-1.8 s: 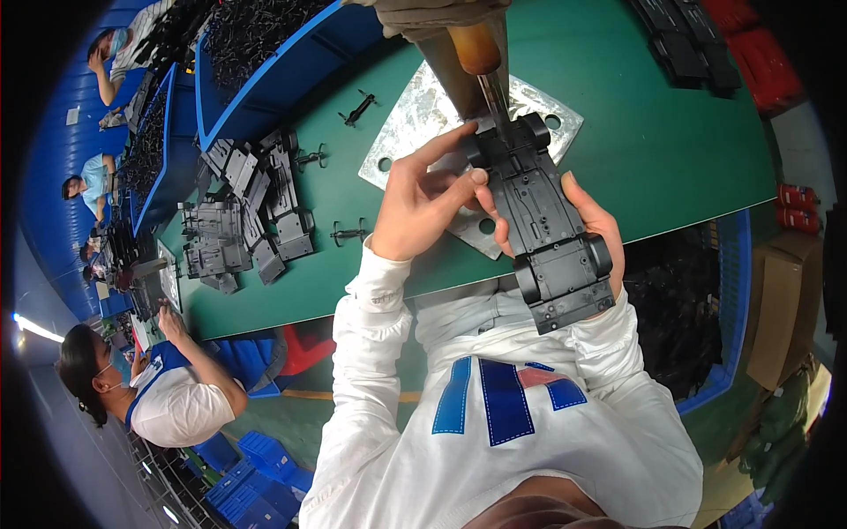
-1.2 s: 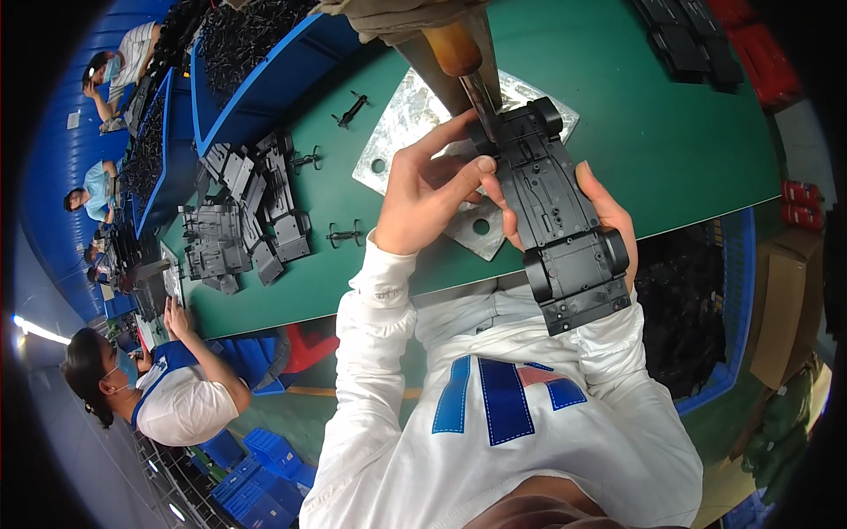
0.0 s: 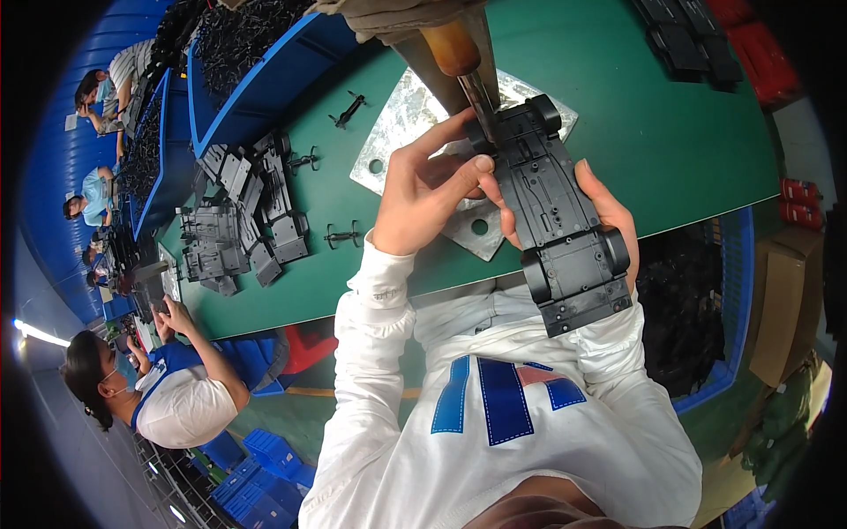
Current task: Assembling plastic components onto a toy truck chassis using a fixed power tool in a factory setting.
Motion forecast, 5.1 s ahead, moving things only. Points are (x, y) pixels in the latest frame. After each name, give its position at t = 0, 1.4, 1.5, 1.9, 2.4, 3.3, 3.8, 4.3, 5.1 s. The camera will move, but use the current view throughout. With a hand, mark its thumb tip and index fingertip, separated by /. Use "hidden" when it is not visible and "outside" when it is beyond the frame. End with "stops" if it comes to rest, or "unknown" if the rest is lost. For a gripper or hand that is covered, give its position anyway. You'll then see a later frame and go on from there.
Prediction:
black toy truck chassis: (551, 213) (552, 213) (552, 213) (552, 214) (554, 214) (544, 250) (482, 285) (455, 306) (328, 264)
left hand: (490, 162)/(476, 116) (492, 163)/(477, 117) (492, 163)/(477, 116) (492, 165)/(480, 118) (490, 165)/(477, 117) (484, 214)/(474, 165) (454, 305)/(421, 219) (422, 340)/(388, 239) (303, 267)/(299, 238)

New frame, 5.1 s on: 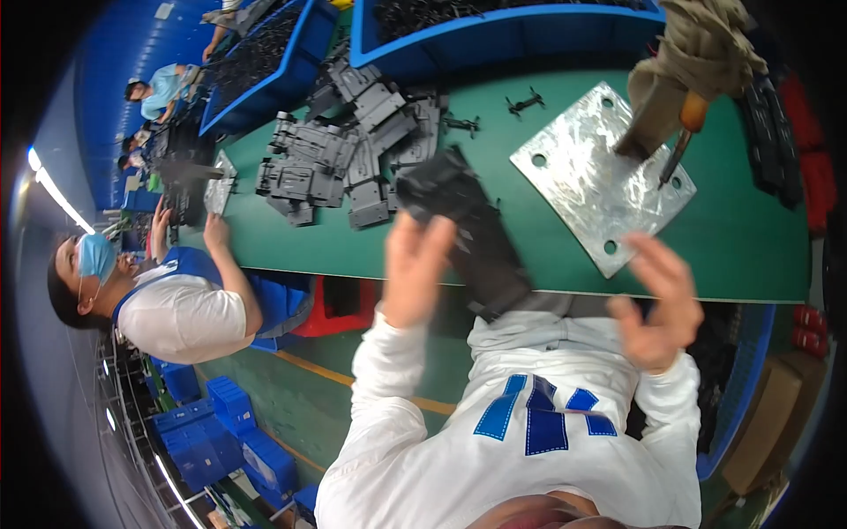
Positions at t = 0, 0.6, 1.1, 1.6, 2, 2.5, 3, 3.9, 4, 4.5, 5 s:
black toy truck chassis: (463, 231) hidden hidden hidden (316, 209) stops
black toy truck chassis: (778, 143) (778, 143) (800, 163) (817, 212) (740, 296) (696, 320) (653, 376) (627, 351) (620, 350) (619, 327) (609, 324)
small black plastic axle bracket: hidden hidden hidden hidden hidden (511, 204) (513, 210) (551, 243) (552, 253) (576, 282) (583, 279)
left hand: (443, 223)/(440, 195) (330, 104)/(306, 94) (459, 32)/(474, 18) (455, 20)/(450, 16) (529, 192)/(513, 183) (475, 220)/(477, 192) (508, 216)/(508, 198) (544, 256)/(551, 242) (546, 267)/(553, 252) (561, 299)/(572, 279) (562, 286)/(575, 271)
right hand: (613, 293)/(635, 253) (746, 141)/(763, 127) (750, 127)/(763, 122) (792, 204)/(786, 191) (737, 276)/(719, 259) (686, 308)/(685, 256) (625, 328)/(619, 276) (621, 329)/(637, 250) (621, 330)/(634, 253) (607, 332)/(629, 255) (597, 341)/(619, 260)

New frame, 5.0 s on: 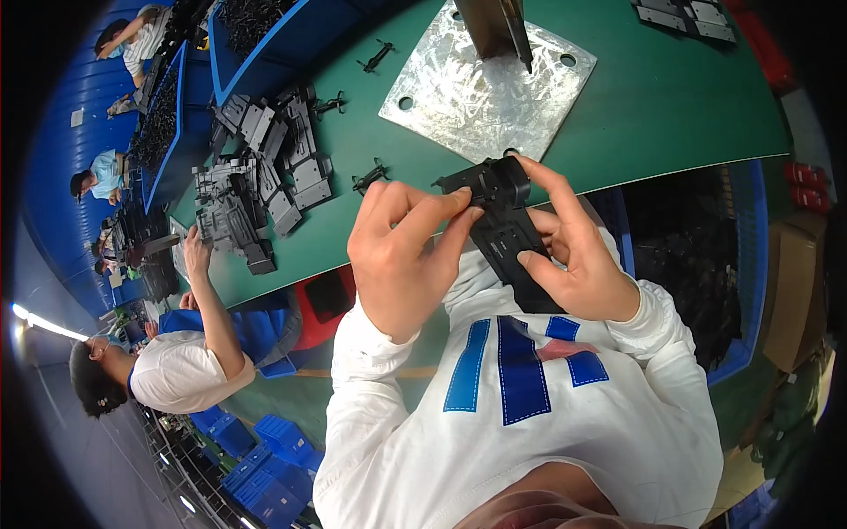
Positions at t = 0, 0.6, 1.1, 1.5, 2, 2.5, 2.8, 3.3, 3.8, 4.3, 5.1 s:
black toy truck chassis: (510, 235) (512, 237) (518, 249) (511, 247) (517, 252) (522, 250) (528, 246) (527, 243) (532, 247) (533, 248) (523, 261)
small black plastic axle bracket: (476, 196) (487, 200) (494, 208) hidden hidden hidden hidden hidden hidden hidden hidden
left hand: (459, 212)/(457, 191) (468, 215)/(475, 194) (475, 220)/(481, 196) (467, 226)/(476, 204) (499, 229)/(491, 203) (511, 231)/(496, 208) (509, 229)/(499, 203) (509, 216)/(497, 180) (512, 222)/(492, 188) (514, 221)/(491, 184) (521, 258)/(438, 206)
right hand: (531, 257)/(517, 160) (499, 220)/(521, 165) (509, 230)/(531, 172) (503, 234)/(529, 165) (527, 222)/(538, 159) (536, 199)/(541, 159) (551, 188)/(550, 156) (557, 176)/(555, 150) (555, 181)/(554, 153) (553, 177)/(550, 149) (554, 199)/(519, 167)

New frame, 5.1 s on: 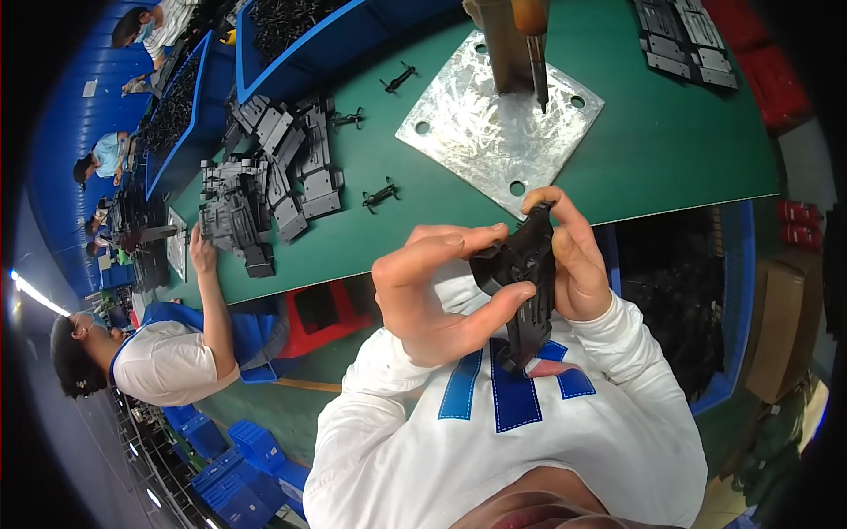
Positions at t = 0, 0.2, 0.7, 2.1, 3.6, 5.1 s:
left hand: (525, 285)/(460, 232) (529, 285)/(469, 235) (513, 281)/(513, 260) (521, 286)/(496, 212) (494, 320)/(485, 264) (500, 324)/(483, 276)
right hand: (558, 233)/(528, 201) (562, 235)/(531, 204) (565, 262)/(566, 205) (551, 258)/(545, 203) (523, 301)/(541, 241) (528, 309)/(535, 260)

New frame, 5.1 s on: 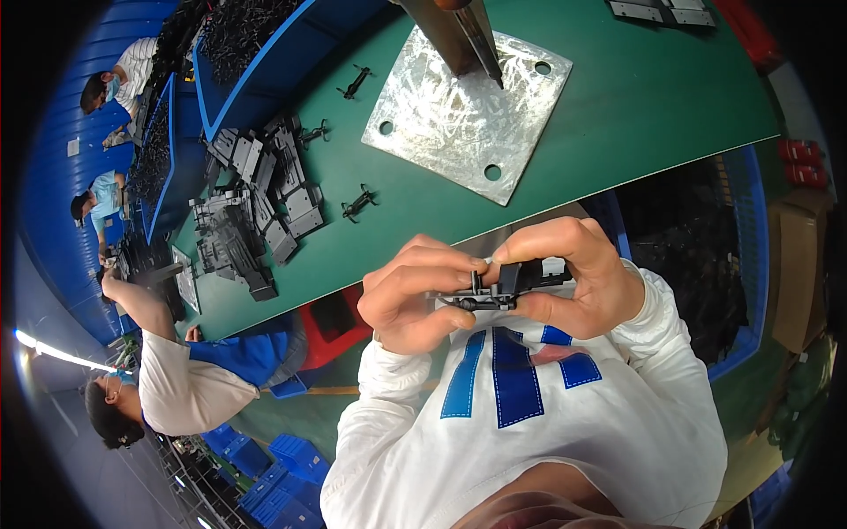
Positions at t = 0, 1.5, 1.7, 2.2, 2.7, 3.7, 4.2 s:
black toy truck chassis: (513, 284) (530, 248) (527, 228) (526, 217) (521, 250) (517, 295) (515, 296)
small black plastic axle bracket: (475, 288) (480, 260) (476, 244) (474, 249) (472, 254) (470, 295) (475, 297)
left hand: (482, 323)/(459, 274) (494, 280)/(460, 254) (488, 264)/(452, 242) (482, 239)/(451, 228) (473, 283)/(448, 249) (476, 343)/(453, 289) (487, 336)/(458, 286)
right hand: (510, 303)/(501, 254) (541, 254)/(535, 178) (545, 237)/(530, 149) (534, 228)/(513, 158) (535, 264)/(508, 192) (523, 312)/(502, 248) (520, 303)/(506, 248)

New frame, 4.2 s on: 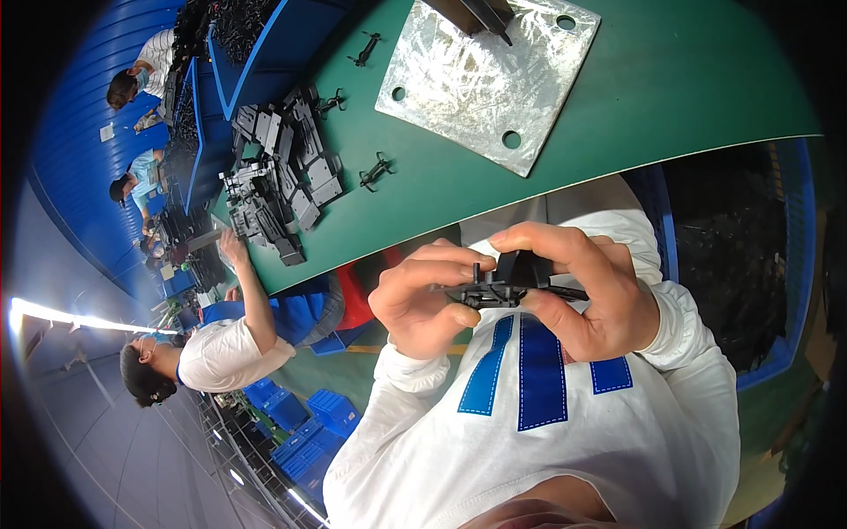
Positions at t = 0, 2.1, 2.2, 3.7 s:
black toy truck chassis: (519, 286) (509, 241) (508, 239) (588, 167)
left hand: (484, 328)/(461, 267) (488, 254)/(455, 221) (487, 252)/(453, 219) (514, 114)/(475, 66)
right hand: (526, 293)/(506, 232) (504, 261)/(476, 245) (505, 260)/(474, 244) (579, 73)/(531, 88)

